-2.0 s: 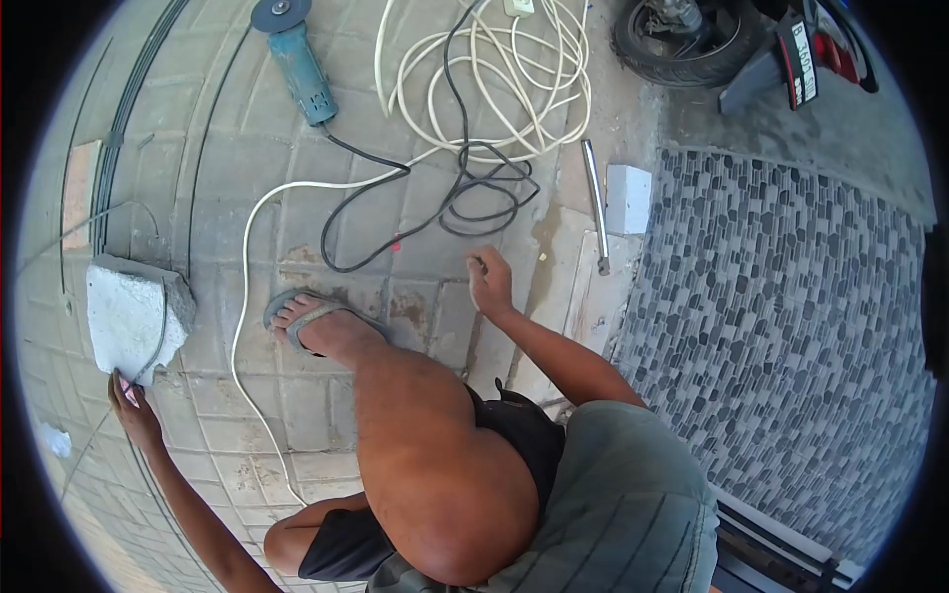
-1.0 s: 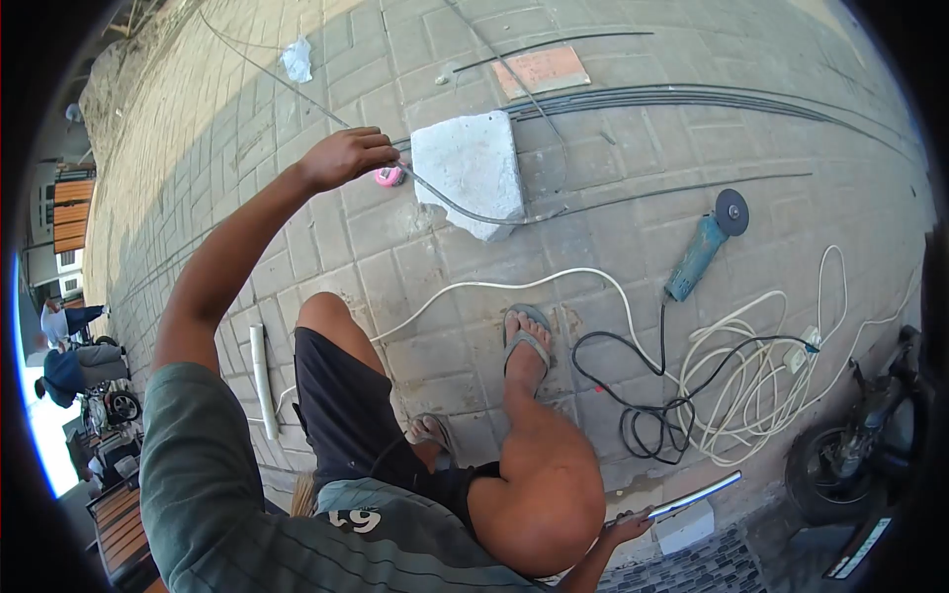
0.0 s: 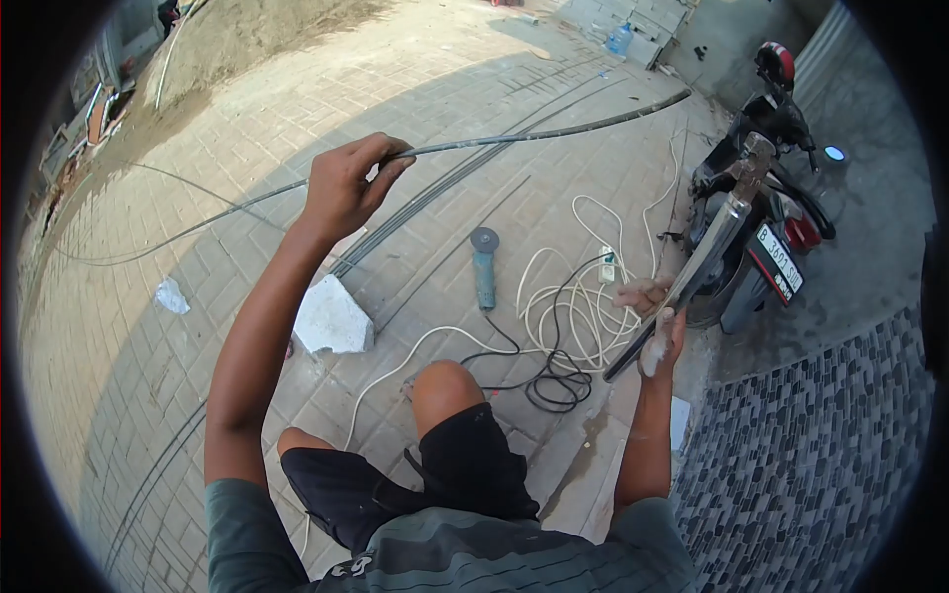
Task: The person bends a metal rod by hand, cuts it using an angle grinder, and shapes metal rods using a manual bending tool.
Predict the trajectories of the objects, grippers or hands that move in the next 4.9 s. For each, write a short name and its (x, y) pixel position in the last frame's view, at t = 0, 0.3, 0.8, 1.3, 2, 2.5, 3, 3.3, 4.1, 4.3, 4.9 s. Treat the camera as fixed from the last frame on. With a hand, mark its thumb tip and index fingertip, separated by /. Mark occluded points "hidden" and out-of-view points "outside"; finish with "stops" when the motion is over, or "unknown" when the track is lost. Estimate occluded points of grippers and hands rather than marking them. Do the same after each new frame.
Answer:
chrome rebar bending tool: (694, 264) (632, 308) (638, 262) (665, 252) (649, 259) (656, 258) (693, 269) (677, 247) (673, 250) (698, 261) (705, 268)
long thin steel rod: (259, 199) (258, 216) (273, 196) (326, 165) (342, 178) (381, 187) (401, 184) (382, 178) (389, 169) (401, 168) (398, 188)
left hand: (406, 165)/(404, 156) (433, 183)/(420, 179) (452, 172)/(443, 165) (499, 162)/(492, 157) (509, 169)/(496, 171) (510, 181)/(502, 181) (519, 194)/(512, 183) (511, 181)/(500, 177) (508, 177)/(499, 180) (513, 183)/(503, 183) (508, 196)/(502, 194)
right hand: (654, 303)/(648, 293) (623, 352)/(605, 348) (638, 336)/(601, 333) (641, 331)/(611, 333) (607, 327)/(586, 335) (619, 329)/(591, 334) (674, 332)/(653, 342) (652, 318)/(626, 325) (641, 322)/(613, 332) (679, 325)/(650, 340) (694, 326)/(666, 343)

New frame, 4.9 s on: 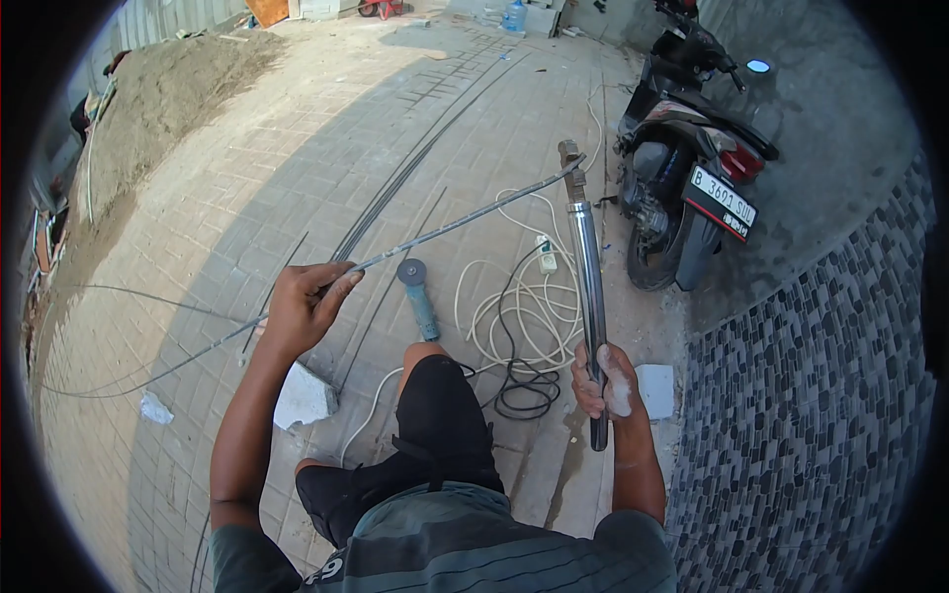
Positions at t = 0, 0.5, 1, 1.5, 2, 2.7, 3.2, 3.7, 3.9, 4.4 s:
chrome rebar bending tool: (590, 289) (548, 297) (566, 317) (568, 323) (558, 320) (544, 314) (510, 340) (486, 330) (483, 334) (471, 338)
long thin steel rod: (230, 335) (233, 354) (242, 341) (245, 348) (243, 348) (241, 347) (229, 334) (213, 340) (212, 340) (214, 354)
left hand: (353, 276)/(351, 272) (354, 285)/(350, 280) (368, 293)/(363, 288) (374, 303)/(369, 297) unknown
right hand: (607, 343)/(581, 366) (545, 352)/(520, 366) (566, 367)/(538, 379) (573, 367)/(546, 381) unknown

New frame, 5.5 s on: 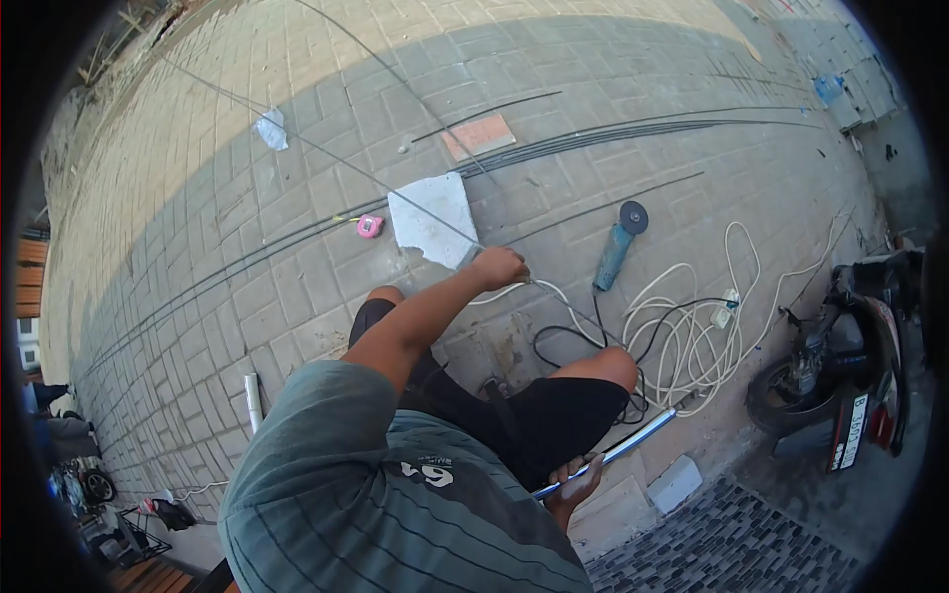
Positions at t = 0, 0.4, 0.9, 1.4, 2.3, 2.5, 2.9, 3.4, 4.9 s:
chrome rebar bending tool: (623, 448) (621, 434) (614, 470) (629, 443) (786, 482) (794, 490) (803, 476) (820, 479) (792, 471)
long thin steel rod: (363, 173) (319, 165) stops
long thin steel rod: (378, 59) (378, 59) (408, 68) (339, 39) (716, 257) (738, 283) (731, 255) (562, 136) (649, 192)
left hand: (527, 283)/(523, 276) (493, 215)/(494, 213) (489, 178)/(492, 179) (591, 164)/(596, 159) (872, 422)/(871, 407) (870, 441)/(870, 423) (881, 438)/(887, 413) (768, 233)/(712, 199) (778, 263)/(725, 241)
right hand: (606, 457)/(589, 459) (593, 452)/(577, 458) (574, 480)/(561, 483) (586, 458)/(571, 460) (741, 534)/(719, 519) (742, 538)/(727, 528) (740, 522)/(729, 507) (764, 534)/(744, 513) (742, 502)/(722, 492)

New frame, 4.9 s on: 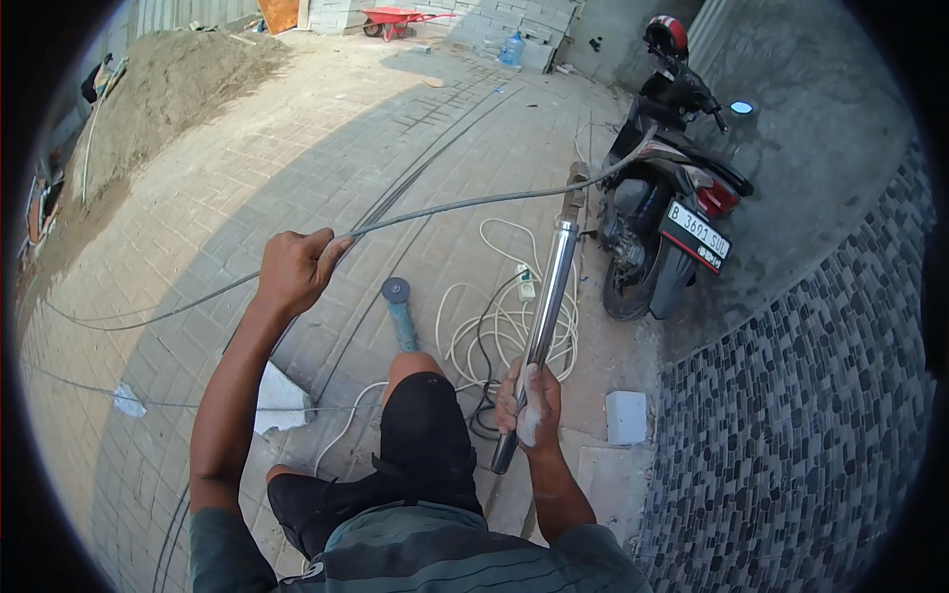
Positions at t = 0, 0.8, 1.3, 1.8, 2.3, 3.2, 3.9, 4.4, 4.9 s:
chrome rebar bending tool: (549, 308) (592, 307) (554, 303) (578, 314) (584, 316) (629, 310) (607, 312) (605, 322) (615, 328)
long thin steel rod: (237, 283) (252, 281) (259, 288) (279, 278) (276, 300) (283, 288) (289, 285) (292, 288) (292, 294)
left hand: (349, 240)/(321, 261) (359, 253)/(329, 271) (366, 250)/(338, 272) (377, 257)/(348, 275) (376, 272)/(349, 291) (380, 262)/(347, 284) (384, 263)/(356, 279) (385, 274)/(357, 287) (386, 280)/(358, 293)
right hand: (532, 365)/(512, 377) (586, 360)/(569, 372) (540, 346)/(515, 357) (578, 358)/(552, 370) (578, 359)/(556, 370) (629, 355)/(612, 365) (598, 354)/(579, 365) (601, 361)/(580, 370) (613, 365)/(588, 376)

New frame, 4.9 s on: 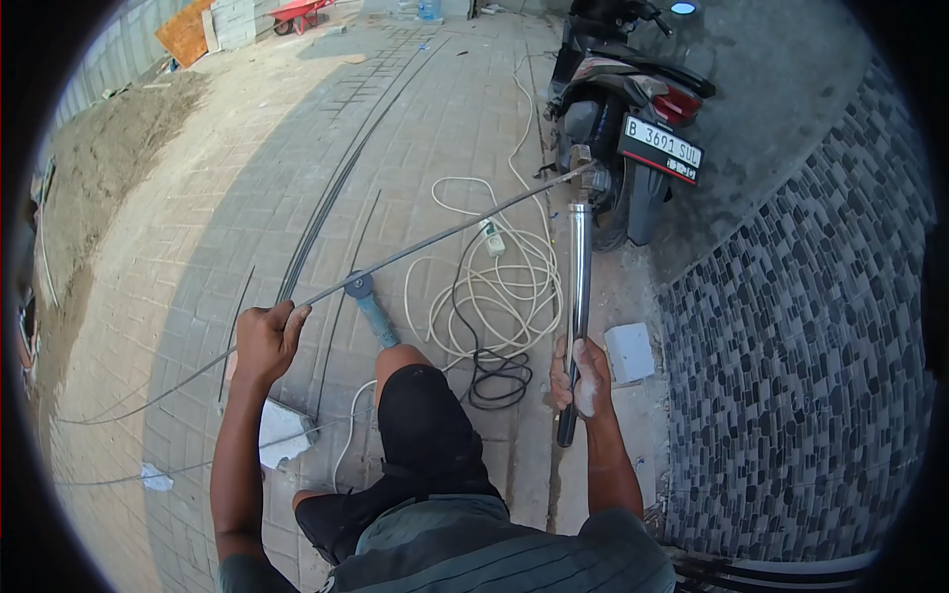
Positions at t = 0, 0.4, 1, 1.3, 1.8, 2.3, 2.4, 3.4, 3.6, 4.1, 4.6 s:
chrome rebar bending tool: (578, 291) (556, 290) (537, 290) (466, 306) (439, 307) (401, 335) (433, 327) (557, 462) (552, 458) (515, 473) hidden
long thin steel rod: (187, 467) (187, 467) (187, 467) (187, 467) (187, 467) (187, 467) (187, 467) (187, 467) (187, 467) (187, 467) (167, 474)
long thin steel rod: (220, 357) (220, 363) (213, 339) (209, 345) (204, 357) (198, 372) (199, 377) (244, 406) (245, 405) (184, 419) (160, 437)
left hand: (305, 307)/(284, 330) (302, 305)/(283, 329) (304, 290)/(282, 315) (303, 289)/(281, 317) (296, 296)/(274, 326) (282, 300)/(266, 333) (283, 308)/(267, 338) (312, 398)/(304, 402) (318, 397)/(309, 401) (305, 414)/(295, 404) (268, 451)/(279, 453)
right hand: (584, 337)/(558, 353) (552, 335)/(527, 349) (559, 341)/(536, 355) (501, 364)/(486, 373) (471, 367)/(451, 378) (440, 379)/(419, 390) (459, 375)/(451, 379) (553, 476)/(564, 481) (553, 474)/(565, 468) (344, 414)/(336, 385) (308, 403)/(321, 391)

